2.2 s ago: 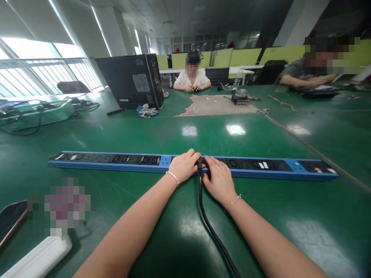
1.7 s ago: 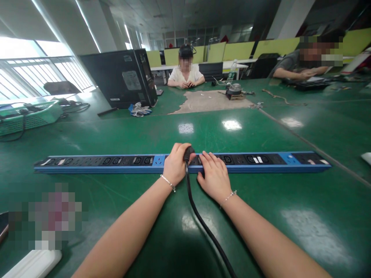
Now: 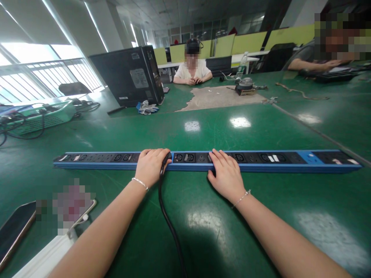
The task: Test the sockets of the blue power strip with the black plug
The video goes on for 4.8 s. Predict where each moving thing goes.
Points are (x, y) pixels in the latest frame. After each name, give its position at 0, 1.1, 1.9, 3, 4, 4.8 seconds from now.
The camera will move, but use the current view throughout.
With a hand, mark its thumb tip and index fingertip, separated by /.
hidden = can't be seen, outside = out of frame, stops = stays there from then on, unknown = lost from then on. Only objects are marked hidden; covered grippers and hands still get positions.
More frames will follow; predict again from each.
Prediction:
black plug with cable: (166, 158) (166, 158) (129, 154) (130, 161) (133, 157) (138, 153)
left hand: (171, 159)/(170, 153) (170, 160)/(170, 152) (135, 156)/(135, 149) (137, 157)/(135, 158) (142, 155)/(132, 161) (140, 148)/(135, 165)

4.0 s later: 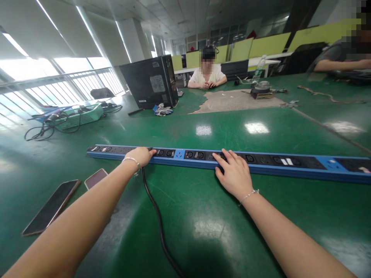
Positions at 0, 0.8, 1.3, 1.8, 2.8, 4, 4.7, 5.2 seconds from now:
black plug with cable: (148, 152) (154, 147) (177, 153) (177, 155) (176, 161) (205, 156) (203, 158) (210, 160)
left hand: (156, 151)/(148, 156) (156, 143)/(151, 158) (178, 153)/(175, 157) unknown

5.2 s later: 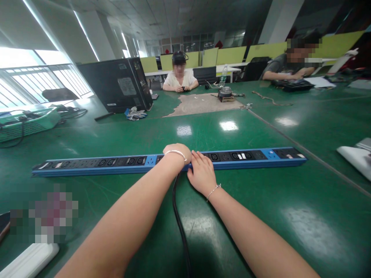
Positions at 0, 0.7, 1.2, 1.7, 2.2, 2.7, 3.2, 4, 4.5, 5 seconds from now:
black plug with cable: (181, 163) (181, 159) (183, 162) (182, 160) (183, 159) (184, 159) (225, 151) (232, 152) (231, 158) (231, 158)
left hand: (187, 155)/(183, 156) (170, 155)/(167, 153) (174, 166)/(170, 153) (175, 166)/(170, 153) (174, 167)/(175, 156) stops
right hand: (191, 168)/(189, 155) (185, 169)/(183, 152) (180, 161)/(180, 152) (179, 162)/(181, 152) (179, 157)/(181, 152) (180, 156)/(181, 150) (222, 149)/(220, 144) (227, 152)/(225, 148) (225, 156)/(225, 148) (225, 155)/(224, 150)

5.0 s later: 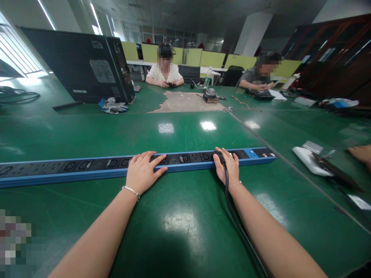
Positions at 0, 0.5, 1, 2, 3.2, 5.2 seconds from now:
black plug with cable: (221, 158) (252, 151) (248, 153) (258, 152) hidden hidden
right hand: (216, 155)/(214, 149) (253, 149)/(248, 145) (244, 152)/(241, 147) (261, 150)/(254, 147) unknown

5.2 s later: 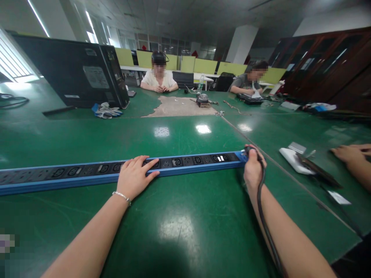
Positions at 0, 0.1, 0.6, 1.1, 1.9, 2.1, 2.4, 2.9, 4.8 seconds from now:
black plug with cable: hidden (248, 149) (211, 156) (212, 160) (210, 160) (211, 160) (222, 153) (166, 167) (164, 160)
left hand: (157, 171)/(157, 160) (158, 172)/(157, 160) (158, 171)/(157, 160) (158, 172)/(157, 160) (158, 171)/(157, 160) (158, 171)/(156, 159) (157, 171)/(155, 159) (162, 165)/(157, 171) (171, 160)/(165, 158)

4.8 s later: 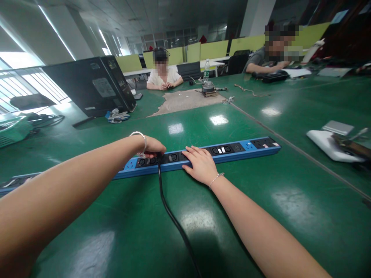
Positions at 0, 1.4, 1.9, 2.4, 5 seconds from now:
black plug with cable: (159, 156) (155, 160) (159, 158) (162, 160) (109, 156)
left hand: (166, 156)/(159, 154) (161, 157)/(149, 157) (164, 155)/(154, 155) (168, 158)/(159, 161) (106, 151)/(103, 159)

